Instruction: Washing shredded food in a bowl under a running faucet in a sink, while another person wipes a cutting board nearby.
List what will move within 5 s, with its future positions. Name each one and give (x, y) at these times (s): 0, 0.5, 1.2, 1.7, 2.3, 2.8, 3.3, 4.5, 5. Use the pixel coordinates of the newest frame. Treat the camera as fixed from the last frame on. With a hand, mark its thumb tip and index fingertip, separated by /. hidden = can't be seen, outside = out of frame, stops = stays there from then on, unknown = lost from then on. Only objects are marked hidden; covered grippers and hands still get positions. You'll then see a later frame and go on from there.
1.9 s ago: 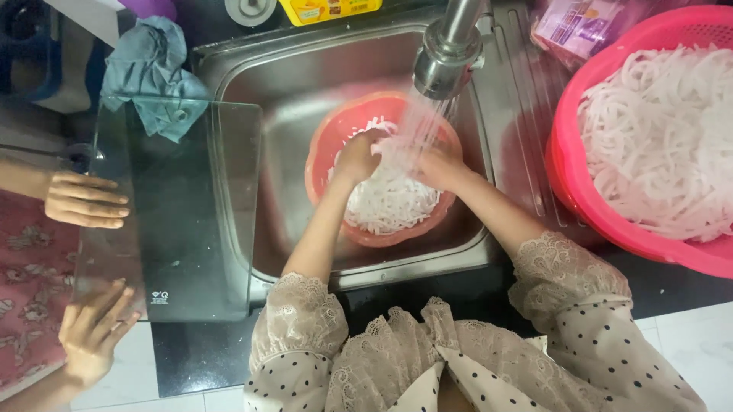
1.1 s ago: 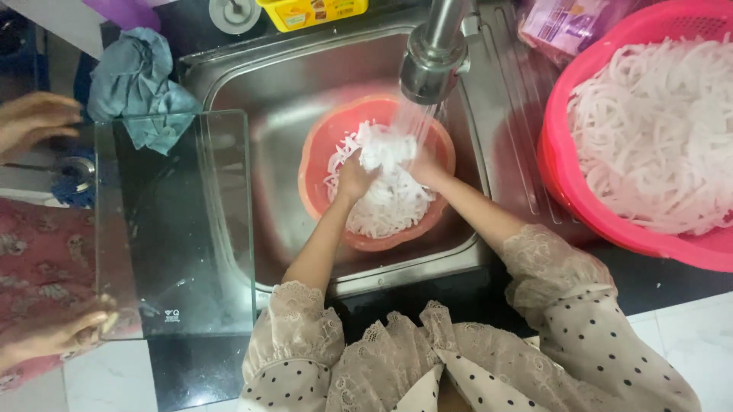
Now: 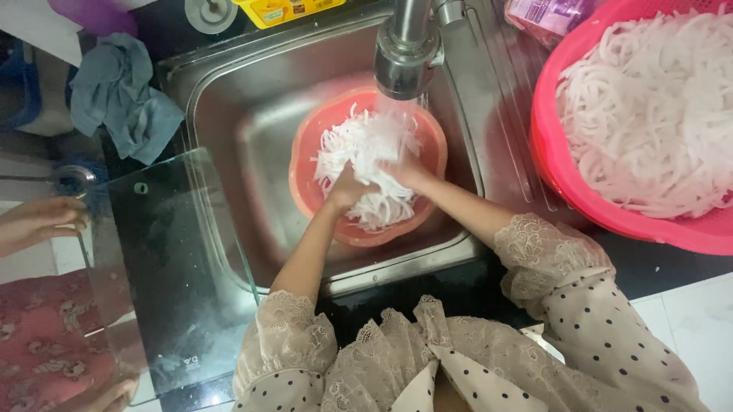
small orange plastic colander: (369, 166) (369, 166) (369, 166) (317, 188) (342, 173) (355, 177) (352, 177) (375, 166) (375, 166)
small batch of white shredded food: (369, 164) (366, 168) (333, 191) (329, 185) (349, 170) (359, 174) (358, 176) (373, 168) (374, 165)
left hand: (383, 184)/(351, 157) (374, 170)/(370, 154) (377, 134)/(381, 128) (395, 219)/(373, 216) (429, 188)/(416, 165) (391, 149)/(389, 151) (419, 218)/(409, 212) (372, 135)/(376, 137) (381, 187)/(366, 138)
right hand: (369, 163)/(394, 146) (400, 156)/(400, 148) (416, 116)/(413, 110) (415, 123)/(419, 113) (362, 120)/(375, 114) (386, 95)/(386, 89) (345, 81)/(346, 77) (396, 98)/(398, 79) (401, 143)/(408, 116)

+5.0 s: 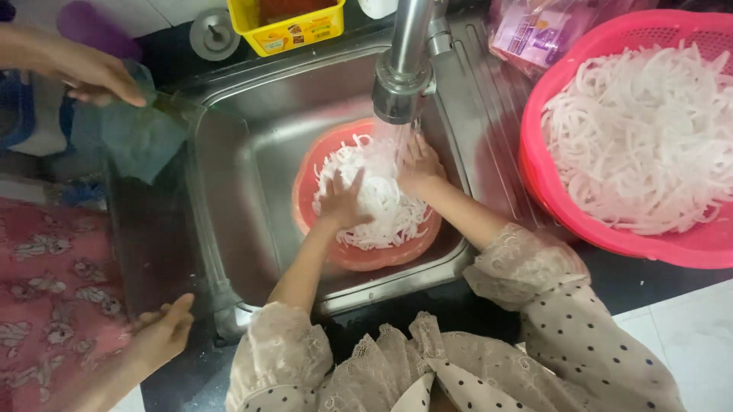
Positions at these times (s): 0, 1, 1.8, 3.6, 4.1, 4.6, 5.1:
small batch of white shredded food: (371, 192) (378, 206) stops
left hand: (378, 214)/(363, 167) (441, 260)/(513, 249) (393, 253)/(388, 244) (229, 313)/(238, 284) outside outside outside
right hand: (397, 171)/(403, 146) (451, 87)/(434, 81) (385, 221)/(392, 183) outside outside outside outside

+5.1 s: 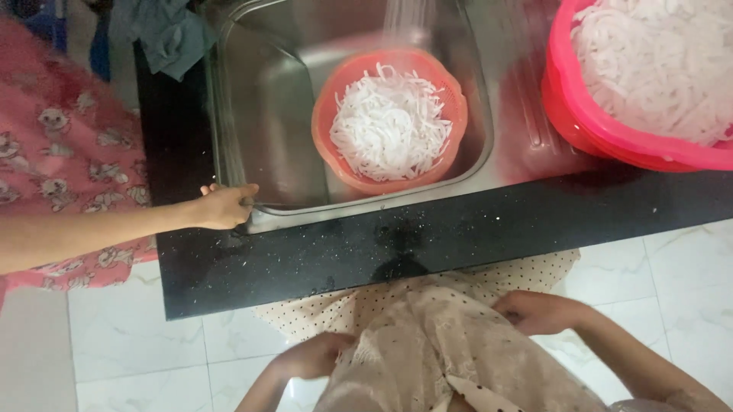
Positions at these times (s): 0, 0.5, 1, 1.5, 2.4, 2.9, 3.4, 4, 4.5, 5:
left hand: (355, 371)/(371, 361) (428, 229)/(437, 208) (434, 167)/(442, 160) (397, 47)/(395, 31) (388, 154)/(391, 147) (390, 163)/(392, 154) (392, 165)/(393, 155) (393, 171)/(394, 159) stops
right hand: (492, 337)/(490, 340) (519, 138)/(458, 163) (455, 87)/(409, 108) (413, 21)/(417, 14) (417, 75)/(412, 72) (401, 44)/(390, 42) (398, 54)/(388, 52) (389, 133)/(383, 130) (397, 139)/(395, 138) (398, 138)/(393, 135)

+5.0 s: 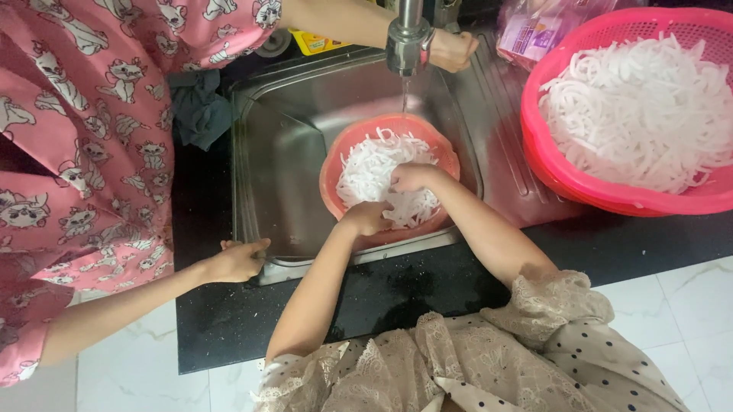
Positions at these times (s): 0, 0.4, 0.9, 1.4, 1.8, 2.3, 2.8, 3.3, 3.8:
right hand: (395, 192)/(391, 189) (394, 191)/(390, 188) (392, 189)/(389, 186) (390, 185)/(391, 185) (390, 187)/(391, 186) (385, 159)/(381, 153) (400, 143)/(400, 142) (391, 141)/(393, 144) (403, 175)/(416, 172)

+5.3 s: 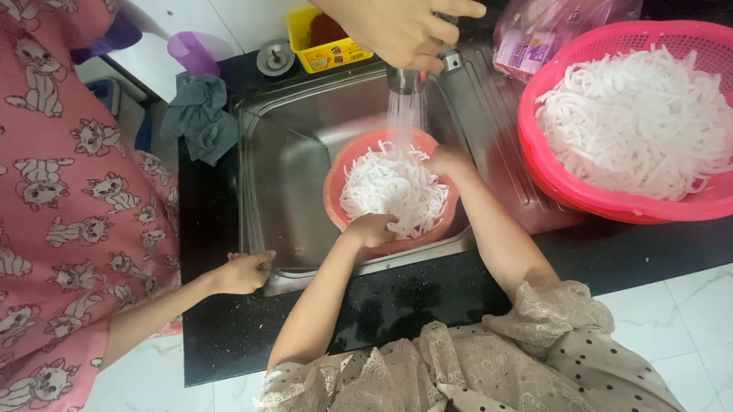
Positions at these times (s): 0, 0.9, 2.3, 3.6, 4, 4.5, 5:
small batch of white shredded food: (393, 190) (392, 195) (393, 200) (396, 190) (393, 178) stops
left hand: (394, 236)/(397, 222) (396, 236)/(398, 222) (387, 235)/(383, 222) (373, 187)/(375, 170) (365, 196)/(345, 165) (383, 179)/(378, 164) (389, 147)/(393, 144)
right hand: (419, 164)/(438, 164) (397, 132)/(379, 138) (398, 123)/(394, 133) (405, 186)/(411, 167) (399, 159)/(420, 146) (399, 143)/(398, 144) (398, 128)/(384, 130)

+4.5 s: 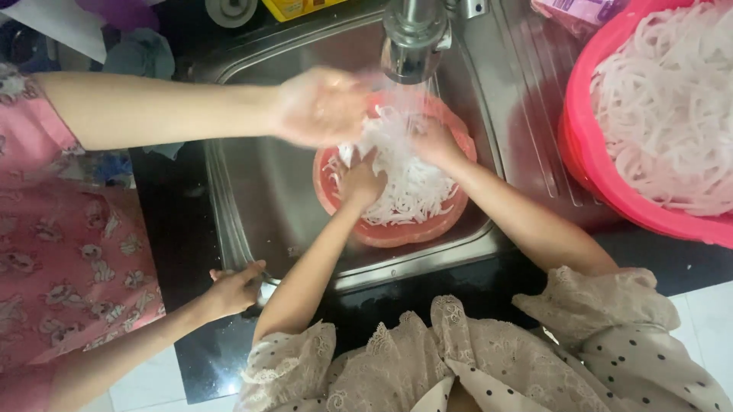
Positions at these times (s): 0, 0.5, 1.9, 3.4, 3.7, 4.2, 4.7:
small batch of white shredded food: (396, 169) (392, 178) (393, 174) (386, 153) stops
left hand: (383, 174)/(376, 151) (391, 145)/(395, 136) (369, 175)/(370, 145) (387, 168)/(364, 135) (374, 166)/(351, 139) (397, 173)/(361, 141) (405, 172)/(384, 151)
right hand: (401, 128)/(399, 126) (401, 117)/(383, 116) (401, 162)/(409, 134) (403, 144)/(407, 126) (407, 128)/(420, 114) (394, 144)/(402, 145) (396, 161)/(416, 97)

